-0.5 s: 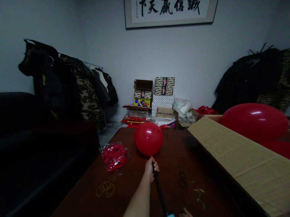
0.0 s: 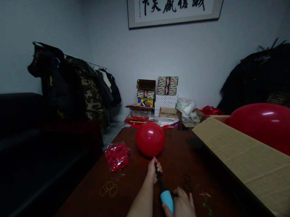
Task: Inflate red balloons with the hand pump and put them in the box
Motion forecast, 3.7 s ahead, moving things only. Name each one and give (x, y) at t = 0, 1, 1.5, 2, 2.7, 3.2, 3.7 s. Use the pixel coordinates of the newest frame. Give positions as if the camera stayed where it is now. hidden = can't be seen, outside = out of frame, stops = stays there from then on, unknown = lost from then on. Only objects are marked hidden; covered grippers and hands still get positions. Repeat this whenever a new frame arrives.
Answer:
blue and black hand pump: (164, 192) (165, 198) (165, 195) (163, 186) (164, 190) stops

